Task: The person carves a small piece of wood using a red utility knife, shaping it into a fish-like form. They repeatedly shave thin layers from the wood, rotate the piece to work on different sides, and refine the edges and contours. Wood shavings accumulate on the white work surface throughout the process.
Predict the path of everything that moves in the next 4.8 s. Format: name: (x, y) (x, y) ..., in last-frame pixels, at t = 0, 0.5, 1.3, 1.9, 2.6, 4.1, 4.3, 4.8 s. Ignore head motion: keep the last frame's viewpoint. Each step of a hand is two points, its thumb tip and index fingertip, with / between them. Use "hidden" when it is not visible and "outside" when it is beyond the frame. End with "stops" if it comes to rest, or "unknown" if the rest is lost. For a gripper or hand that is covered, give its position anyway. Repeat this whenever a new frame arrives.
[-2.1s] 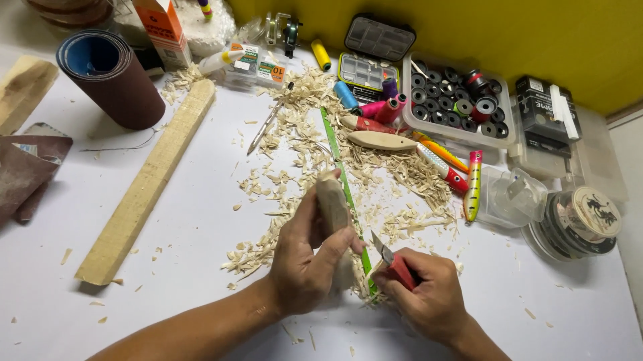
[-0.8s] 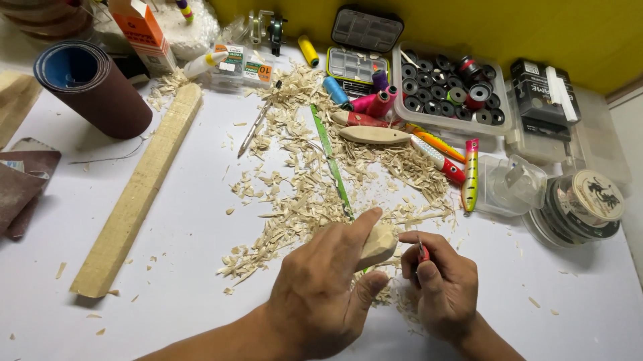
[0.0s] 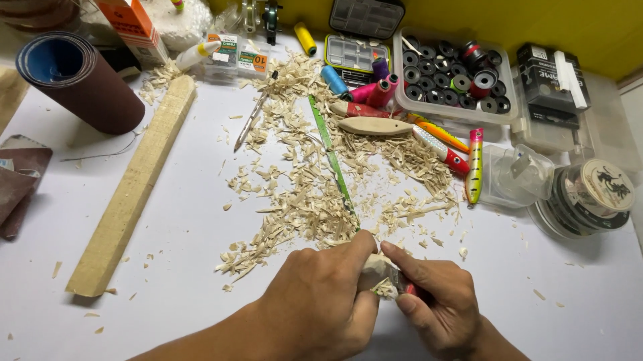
small carved wood piece: (373, 271) (373, 270) (368, 276) (365, 277) (367, 282) (363, 288) (365, 289) (373, 282)
red utility knife: (408, 287) (406, 283) (409, 288) (410, 285) (408, 293) (412, 298) (412, 289) (417, 298)
left hand: (359, 293)/(362, 270) (400, 302)/(374, 272) (393, 297)/(353, 283) (398, 297)/(352, 284) (417, 318)/(367, 297) (420, 322)/(346, 306) (415, 311)/(351, 308) (421, 321)/(379, 278)
right hand: (404, 297)/(390, 246) (403, 290)/(393, 239) (398, 299)/(383, 256) (401, 295)/(389, 259) (406, 308)/(384, 266) (409, 317)/(390, 268) (402, 306)/(392, 263) (416, 317)/(389, 272)

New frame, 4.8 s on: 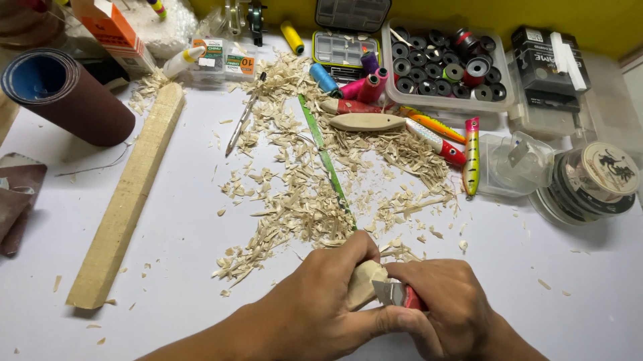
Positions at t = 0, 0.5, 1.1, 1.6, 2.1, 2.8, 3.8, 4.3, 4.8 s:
small carved wood piece: (364, 283) (370, 301) (366, 310) (363, 301) (370, 316) (370, 320) (371, 295) (366, 291) (371, 294)
red utility knife: (409, 297) (411, 310) (413, 314) (416, 302) (414, 322) (417, 297) (429, 285) (412, 299) (419, 298)
left hand: (412, 320)/(371, 278) (416, 338)/(373, 300) (406, 342)/(374, 304) (417, 330)/(354, 311) (412, 352)/(379, 324) (421, 357)/(361, 340) (414, 312)/(392, 300) (418, 323)/(375, 311) (414, 327)/(401, 297)
right hand: (406, 317)/(382, 271) (413, 329)/(384, 283) (418, 334)/(394, 300) (417, 318)/(396, 300) (420, 343)/(393, 306) (413, 314)/(397, 293) (425, 302)/(403, 276) (411, 317)/(393, 293) (412, 314)/(402, 283)

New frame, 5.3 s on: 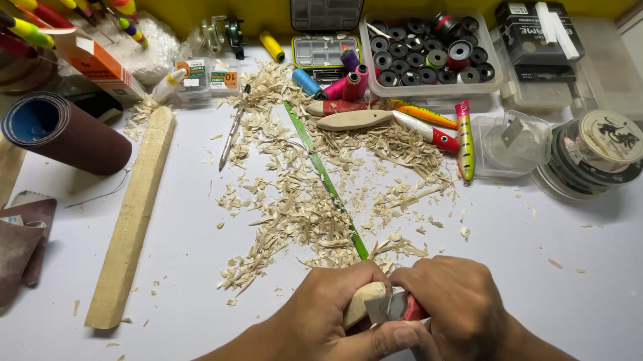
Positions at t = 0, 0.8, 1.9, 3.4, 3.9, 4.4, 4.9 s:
small carved wood piece: (362, 303) (366, 309) (370, 322) (372, 274) (364, 267) (350, 264) (360, 271)
red utility knife: (410, 307) (411, 311) (413, 322) (412, 289) (408, 281) (403, 271) (406, 279)
left hand: (412, 335)/(384, 315) (399, 338)/(372, 314) (389, 333)/(381, 317) (403, 312)/(392, 254) (385, 291)/(372, 264) (378, 277)/(360, 262) (381, 286)/(362, 277)
right hand: (407, 327)/(388, 290) (403, 334)/(386, 292) (408, 346)/(385, 301) (397, 308)/(384, 254) (393, 294)/(388, 247) (388, 278)/(389, 239) (388, 290)/(386, 251)

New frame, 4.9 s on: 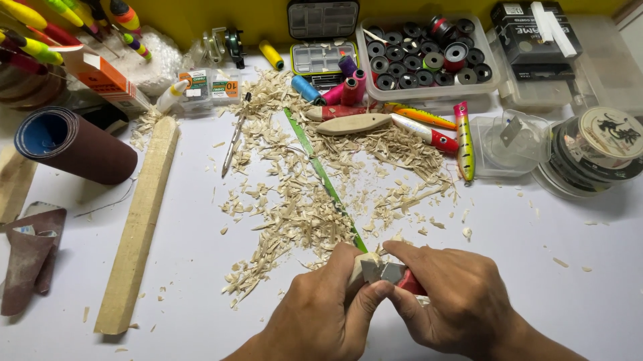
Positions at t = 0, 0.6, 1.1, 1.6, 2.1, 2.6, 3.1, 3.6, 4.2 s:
small carved wood piece: (360, 272) (363, 270) (366, 280) (373, 279) (369, 276) (365, 281) (369, 281) (362, 288) (358, 284)
red utility knife: (405, 279) (405, 281) (411, 286) (410, 294) (410, 288) (409, 288) (410, 291) (412, 283) (413, 294)
left hand: (381, 287)/(362, 278) (383, 291)/(359, 276) (388, 298)/(367, 277) (386, 308)/(361, 289) (382, 297)/(354, 292) (385, 300)/(361, 288) (387, 305)/(357, 296) (405, 345)/(369, 276) (366, 307)/(360, 272)
right hand: (387, 290)/(385, 251) (388, 292)/(384, 255) (390, 301)/(387, 257) (387, 313)/(385, 260) (386, 304)/(388, 256) (388, 304)/(385, 258) (388, 308)/(384, 261) (402, 298)/(384, 259) (407, 311)/(377, 268)

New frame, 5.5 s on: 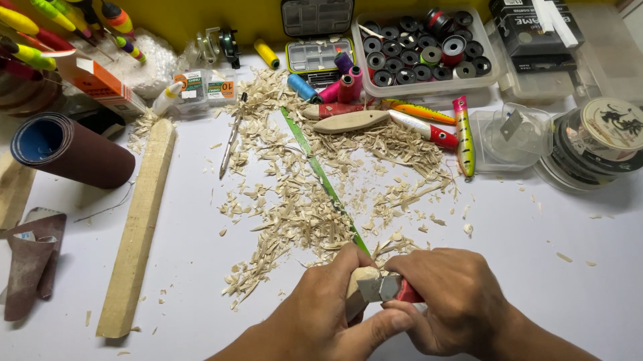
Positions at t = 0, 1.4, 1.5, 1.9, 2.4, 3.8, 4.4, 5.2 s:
small carved wood piece: (358, 288) (356, 275) (355, 275) (350, 282) (356, 290) (354, 273) (354, 275) (352, 279)
red utility knife: (403, 290) (399, 283) (399, 283) (401, 279) (403, 290) (390, 283) stops
left hand: (405, 320)/(374, 285) (389, 292)/(367, 281) (387, 289)/(367, 281) (386, 289)/(364, 283) (392, 306)/(368, 289) (405, 307)/(374, 275) (403, 309)/(367, 278) (405, 306)/(357, 285)
right hand: (394, 302)/(388, 279) (385, 291)/(397, 286) (384, 289)/(396, 284) (387, 289)/(394, 278) (390, 306)/(389, 277) (383, 300)/(376, 263) (387, 304)/(400, 289) (386, 283)/(406, 293)

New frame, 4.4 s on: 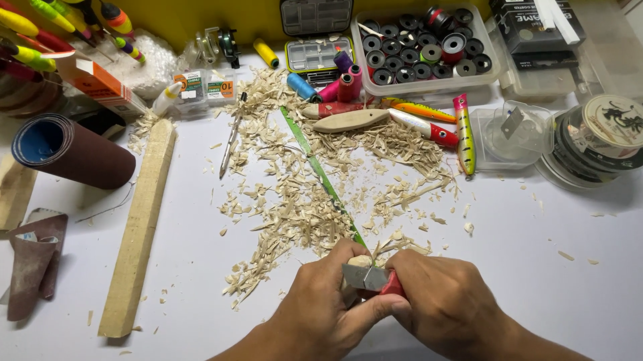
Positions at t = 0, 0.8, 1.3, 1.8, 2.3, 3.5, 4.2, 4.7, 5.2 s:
small carved wood piece: (354, 275) (352, 279) (352, 280) (352, 291) (352, 292) (360, 299) (356, 286) (351, 291) (341, 162)
red utility knife: (390, 283) (389, 284) (389, 288) (396, 297) (396, 297) (403, 310) (397, 294) (396, 285) (391, 163)
left hand: (403, 309)/(367, 278) (404, 306)/(357, 284) (408, 314)/(360, 289) (412, 329)/(366, 293) (411, 326)/(368, 296) (416, 343)/(368, 296) (408, 319)/(356, 297) (402, 307)/(350, 305) (412, 192)/(357, 185)
right hand: (387, 304)/(400, 289) (386, 283)/(406, 292) (385, 295)/(406, 298) (394, 296)/(409, 304) (396, 294)/(411, 302) (405, 310)/(423, 315) (390, 295)/(409, 301) (389, 294)/(408, 296) (372, 171)/(403, 183)

